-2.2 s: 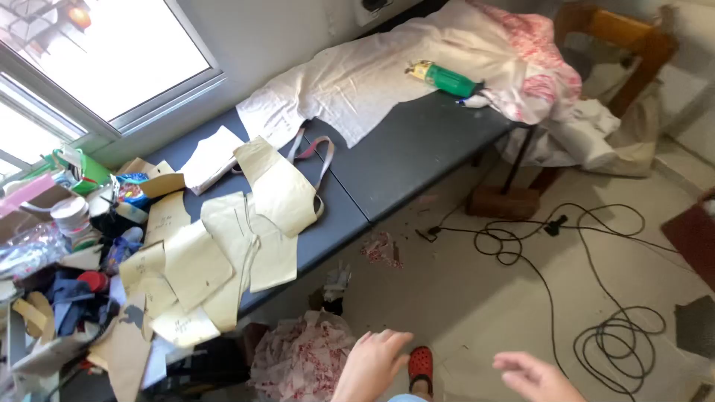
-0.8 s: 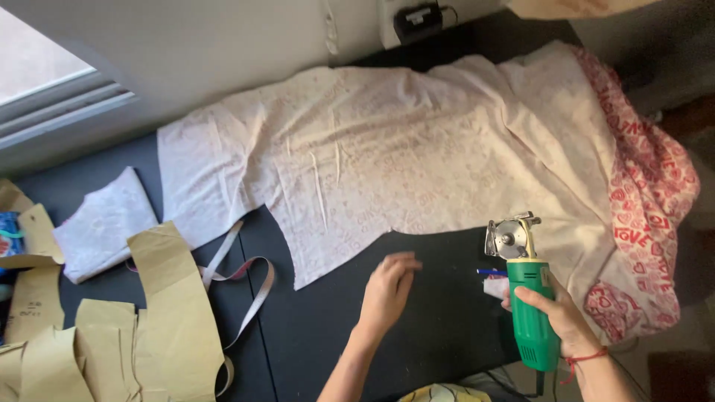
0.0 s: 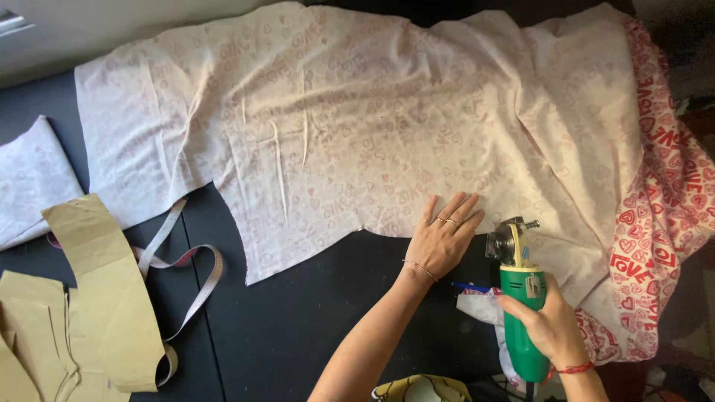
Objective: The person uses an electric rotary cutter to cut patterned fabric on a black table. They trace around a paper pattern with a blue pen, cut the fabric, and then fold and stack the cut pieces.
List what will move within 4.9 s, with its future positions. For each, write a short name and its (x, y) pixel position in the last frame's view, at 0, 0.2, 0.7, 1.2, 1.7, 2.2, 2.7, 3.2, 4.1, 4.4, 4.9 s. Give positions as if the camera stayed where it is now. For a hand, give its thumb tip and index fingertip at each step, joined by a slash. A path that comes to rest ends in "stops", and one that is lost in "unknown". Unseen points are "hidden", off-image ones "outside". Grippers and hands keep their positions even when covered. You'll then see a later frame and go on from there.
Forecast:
green electric rotary cutter: (523, 307) (520, 299) (499, 265) (479, 209) (467, 159) (502, 102) (459, 98) (377, 100) (294, 125) (300, 114) (300, 113)
left hand: (471, 230)/(481, 214) (469, 234)/(483, 226) (468, 234)/(479, 229) (466, 233)/(473, 233) (462, 229)/(473, 232) (449, 166)/(462, 158) (446, 169)/(460, 157) (449, 171)/(460, 160) (320, 185)/(324, 170) (323, 194)/(328, 175) (327, 197)/(329, 178)
right hand: (500, 298)/(522, 286) (503, 289)/(521, 275) (503, 259)/(520, 248) (498, 209)/(506, 202) (492, 165)/(501, 156) (561, 136)/(532, 110) (529, 133)/(505, 111) (469, 132)/(449, 113) (390, 136)/(385, 117) (407, 118)/(387, 100) (397, 102)/(368, 96)

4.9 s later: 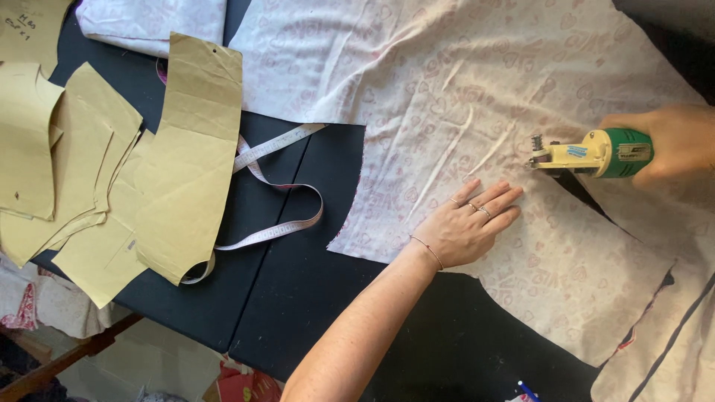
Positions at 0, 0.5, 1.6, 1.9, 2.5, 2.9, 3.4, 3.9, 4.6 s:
green electric rotary cutter: (614, 153) (572, 154) (493, 137) (484, 135) (458, 125) (445, 120) (412, 111) (583, 215) outside
heart-print fabric panel: hidden hidden hidden hidden hidden hidden hidden (482, 224) (502, 213)
left hand: (491, 225)/(514, 211) (494, 221)/(518, 206) (486, 212)/(502, 205) (487, 218)/(506, 204) (492, 220)/(510, 205) (494, 217)/(511, 207) (502, 215)/(517, 202) (416, 213)/(401, 170) (606, 376)/(634, 357)
right hand: (639, 180)/(600, 145) (586, 188)/(556, 140) (501, 172)/(493, 141) (491, 169)/(484, 138) (467, 160)/(464, 131) (453, 155)/(456, 127) (419, 143)/(419, 111) (577, 268)/(583, 194) outside

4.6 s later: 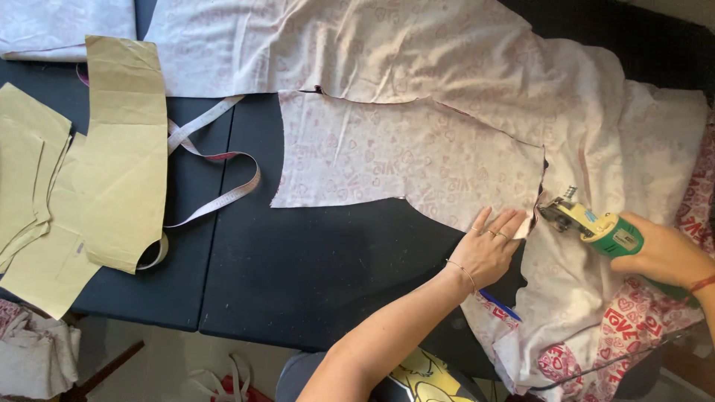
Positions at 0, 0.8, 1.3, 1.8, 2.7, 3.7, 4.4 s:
green electric rotary cutter: (612, 236) (609, 217) (598, 209) (573, 201) (495, 193) (424, 188) (380, 180)
left hand: (513, 250)/(528, 227) (510, 241)/(532, 225) (509, 245)/(533, 226) (511, 244)/(534, 223) (509, 251)/(530, 238) (411, 262)/(416, 266) (271, 207)/(279, 205)
right hand: (617, 267)/(613, 232) (621, 244)/(595, 209) (611, 234)/(585, 199) (584, 226)/(561, 195) (502, 220)/(489, 187) (433, 215)/(421, 180) (388, 207)/(380, 176)

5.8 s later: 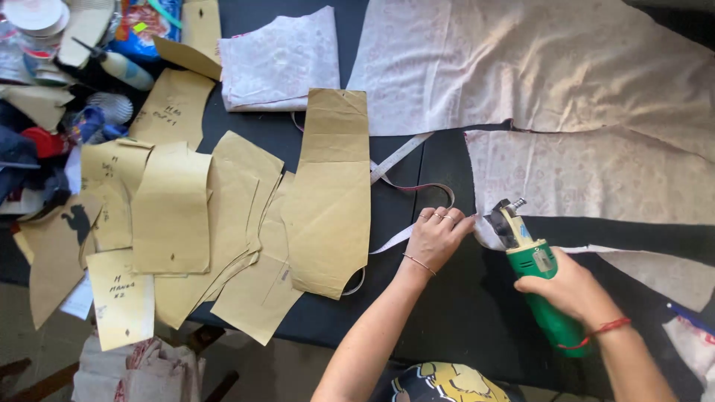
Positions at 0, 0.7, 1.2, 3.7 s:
green electric rotary cutter: (538, 277) (510, 253) (514, 210) (543, 314)
narrow fabric scrap: (637, 268) (623, 267) (620, 265) hidden
left hand: (474, 220)/(474, 218) (461, 222)/(463, 227) (455, 225)/(457, 231) (242, 344)/(246, 339)
right hand: (521, 285)/(532, 265) (479, 241)/(511, 239) (484, 200)/(513, 200) (535, 302)/(535, 298)

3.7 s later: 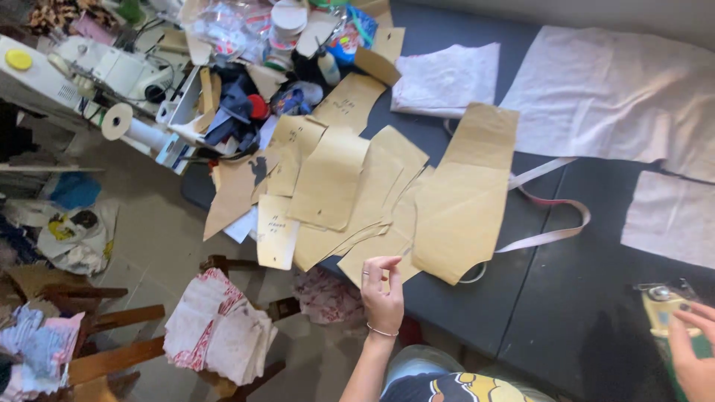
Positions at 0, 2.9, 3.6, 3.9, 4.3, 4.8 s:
green electric rotary cutter: (679, 341) hidden (679, 360) stops
heart-print fabric panel: (681, 221) (681, 221) (681, 221) (519, 276) (538, 263) (282, 380)
heart-print fabric panel: (447, 80) (588, 244) (539, 254) (529, 264) (549, 255) outside
left hand: (393, 267)/(399, 262) (435, 217)/(433, 213) (425, 216)/(413, 208) (428, 233)/(405, 230) (484, 263)/(465, 241) (292, 375)/(282, 353)

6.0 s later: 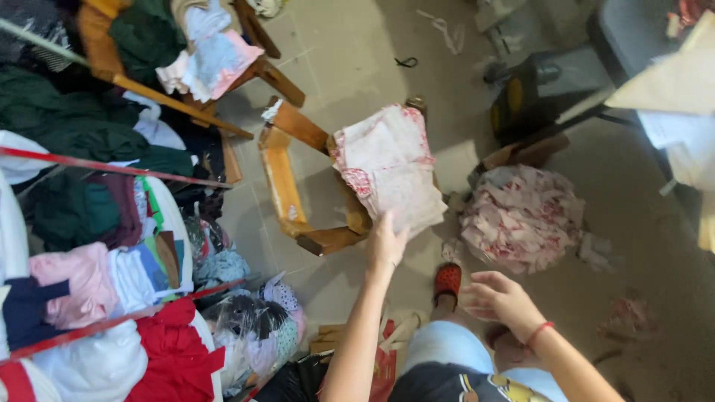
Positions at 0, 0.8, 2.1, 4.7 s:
heart-print fabric panel: (402, 195) outside hidden hidden
heart-print fabric panel: (402, 195) outside hidden hidden
left hand: (406, 230)/(400, 212) outside outside outside
right hand: (475, 285)/(472, 281) outside outside outside

